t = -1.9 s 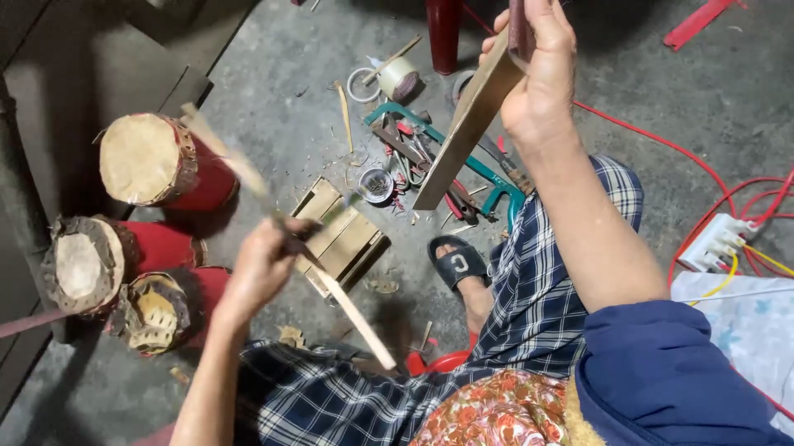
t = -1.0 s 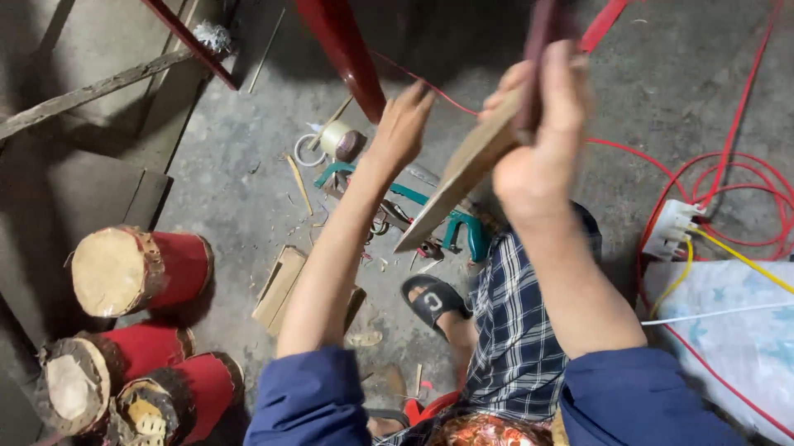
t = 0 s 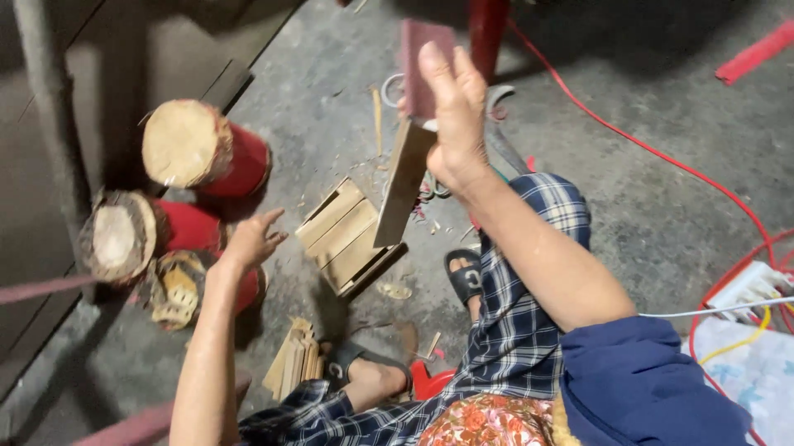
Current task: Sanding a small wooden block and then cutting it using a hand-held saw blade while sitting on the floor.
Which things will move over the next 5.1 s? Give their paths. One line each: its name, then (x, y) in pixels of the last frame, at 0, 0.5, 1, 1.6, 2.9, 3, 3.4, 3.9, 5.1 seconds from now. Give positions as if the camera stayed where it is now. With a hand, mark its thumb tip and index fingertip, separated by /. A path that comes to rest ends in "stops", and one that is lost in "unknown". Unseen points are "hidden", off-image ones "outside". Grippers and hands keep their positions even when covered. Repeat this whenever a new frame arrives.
flat wooden slat: (401, 180) (327, 198) (318, 208) (293, 204) (296, 224) (298, 225) (286, 228) (306, 239) (296, 224)
folded maroon sandpaper: (426, 68) (306, 104) (288, 131) (298, 115) (274, 144) (275, 144) (283, 194) (285, 204) (280, 186)
left hand: (283, 238)/(282, 213) (309, 216)/(321, 184) (299, 226)/(318, 202) (282, 226)/(305, 204) (299, 230)/(316, 194) (287, 231)/(313, 196) (273, 233)/(264, 209) (276, 232)/(286, 213) (269, 228)/(277, 208)
right hand: (423, 54)/(416, 53) (302, 89)/(311, 82) (276, 116)/(280, 121) (289, 101)/(291, 106) (264, 141)/(261, 129) (264, 139)/(260, 127) (270, 179)/(275, 171) (273, 193)/(287, 188) (278, 180)/(289, 174)

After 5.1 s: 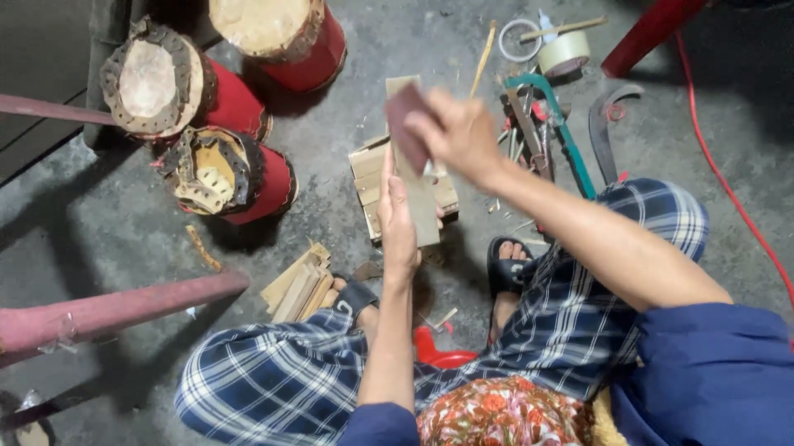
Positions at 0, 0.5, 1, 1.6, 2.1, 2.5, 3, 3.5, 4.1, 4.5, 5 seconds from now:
flat wooden slat: (414, 180) (393, 158) (369, 157) (358, 156) (365, 158) (366, 154) (372, 155) (404, 165) (409, 177) (418, 167) (408, 172)
folded maroon sandpaper: (412, 126) (395, 140) (396, 129) (400, 146) (410, 157) (414, 170) (417, 157) (425, 155) (425, 153) (457, 96) (425, 143)
left hand: (392, 177)/(389, 148) (395, 176)/(366, 149) (387, 172)/(342, 148) (387, 175)/(390, 171) (386, 175)/(388, 173) (412, 184)/(407, 184) (415, 184)/(417, 189) (409, 184)/(389, 151) (416, 191)/(402, 157) (425, 192)/(405, 155) (413, 183)/(387, 152)
right hand: (414, 118)/(429, 117) (400, 131)/(419, 136) (405, 130)/(415, 121) (401, 140)/(406, 130) (400, 149)/(408, 153) (406, 162)/(424, 160) (411, 163)/(408, 156) (426, 128)/(441, 130) (429, 146)/(431, 141) (466, 79)/(469, 81) (417, 138)/(431, 137)

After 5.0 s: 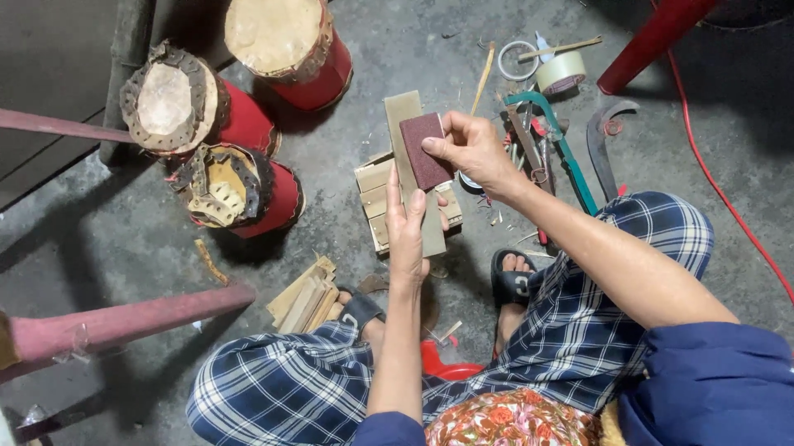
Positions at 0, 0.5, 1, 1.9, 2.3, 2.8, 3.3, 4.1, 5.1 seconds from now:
flat wooden slat: (411, 177) (416, 175) (408, 178) (420, 184) (421, 178) (420, 189) (431, 181) (428, 172) (431, 174)
folded maroon sandpaper: (427, 150) (433, 131) (422, 158) (429, 158) (433, 134) (430, 163) (451, 105) (471, 76) (461, 87)
left hand: (415, 187)/(391, 159) (423, 188)/(394, 158) (419, 188)/(394, 157) (416, 188)/(404, 159) (397, 189)/(401, 163) (399, 190)/(405, 162) (404, 190)/(413, 164) (415, 191)/(417, 160) (414, 192)/(425, 165)
right hand: (419, 146)/(432, 145) (419, 134)/(434, 131) (413, 165)/(423, 149) (426, 148)/(443, 143) (422, 160)/(449, 154) (419, 150)/(440, 150) (434, 118)/(451, 118) (476, 73)/(479, 74) (463, 86)/(459, 83)

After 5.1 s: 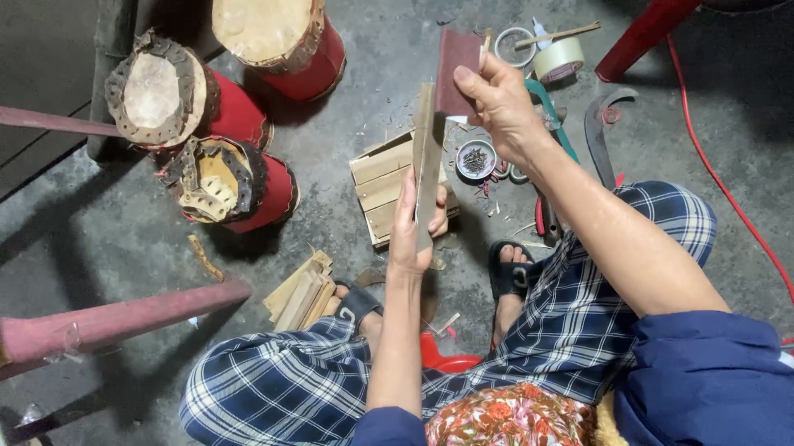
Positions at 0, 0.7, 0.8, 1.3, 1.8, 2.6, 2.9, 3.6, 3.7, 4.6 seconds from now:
flat wooden slat: (428, 165) (421, 171) (418, 171) (413, 173) (435, 167) (442, 170) (444, 167) (439, 171) (435, 169) (424, 172)
folded maroon sandpaper: (458, 74) (413, 111) (410, 112) (416, 120) (440, 100) (446, 83) (452, 79) (449, 86) (449, 90) (429, 124)
left hand: (411, 184)/(422, 156) (403, 184)/(423, 164) (402, 184)/(421, 164) (400, 181)/(415, 155) (427, 190)/(433, 162) (428, 193)/(435, 164) (433, 192)/(438, 163) (421, 190)/(443, 172) (418, 188)/(443, 170) (407, 185)/(433, 170)
right hand: (459, 73)/(456, 71) (435, 124)/(428, 108) (430, 133)/(423, 111) (427, 133)/(438, 90) (441, 111)/(455, 100) (444, 103)/(454, 104) (447, 95)/(449, 95) (446, 111)/(451, 113) (451, 100)/(463, 101) (432, 135)/(446, 134)

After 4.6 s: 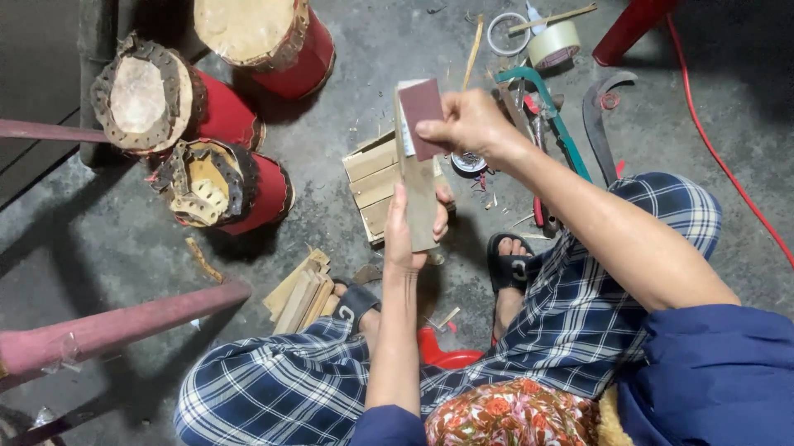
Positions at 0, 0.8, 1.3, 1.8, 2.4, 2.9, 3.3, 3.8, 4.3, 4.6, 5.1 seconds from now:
flat wooden slat: (418, 170) (421, 176) (421, 165) (386, 162) (362, 162) (369, 161) (379, 166) (405, 168) (419, 170) (417, 169) (414, 177)
folded maroon sandpaper: (422, 119) (422, 128) (463, 53) (414, 119) (412, 169) (415, 168) (418, 175) (414, 133) (422, 112) (420, 106) (412, 124)
left hand: (401, 184)/(427, 167) (405, 181)/(429, 164) (400, 183)/(430, 169) (380, 181)/(399, 161) (408, 178)/(372, 161) (413, 179)/(385, 162) (417, 183)/(386, 162) (371, 177)/(426, 184) (388, 176)/(431, 194) (389, 175)/(431, 196) (384, 178)/(436, 200)
right hand: (425, 130)/(439, 128) (425, 120)/(446, 123) (457, 68)/(478, 79) (425, 123)/(438, 125) (416, 140)/(426, 155) (413, 154)/(420, 155) (414, 149)/(420, 150) (424, 145)/(410, 130) (430, 123)/(409, 113) (436, 108)/(414, 93) (430, 115)/(411, 94)

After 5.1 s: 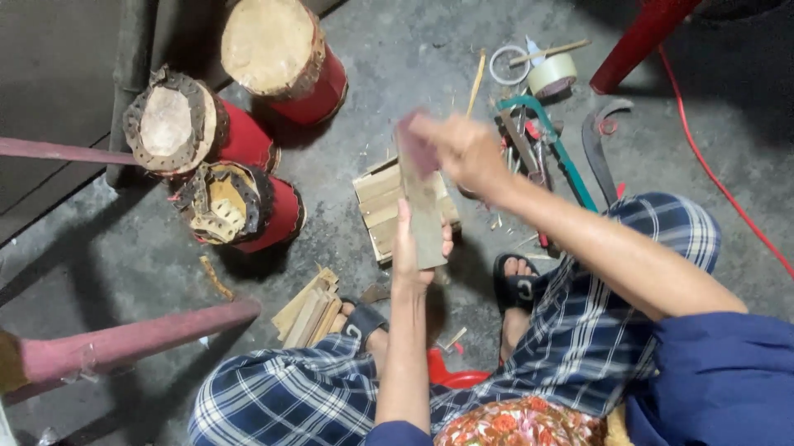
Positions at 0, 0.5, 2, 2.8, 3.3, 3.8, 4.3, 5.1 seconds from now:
flat wooden slat: (421, 192) (406, 197) (418, 198) (428, 195) (427, 191) (425, 193) (403, 197) (353, 191)
folded maroon sandpaper: (419, 144) (425, 131) (414, 140) (426, 121) (425, 119) (422, 122) (402, 182) (405, 196)
left hand: (392, 193)/(441, 214) (373, 199)/(424, 215) (390, 201)/(436, 220) (399, 199)/(445, 221) (400, 199)/(439, 214) (399, 197)/(441, 215) (378, 200)/(421, 210) (388, 200)/(346, 185)
right hand: (436, 135)/(418, 116) (444, 133)/(427, 108) (431, 140)/(412, 117) (439, 128)/(418, 109) (439, 128)/(415, 107) (436, 130)/(415, 107) (428, 167)/(400, 149) (412, 197)/(400, 166)

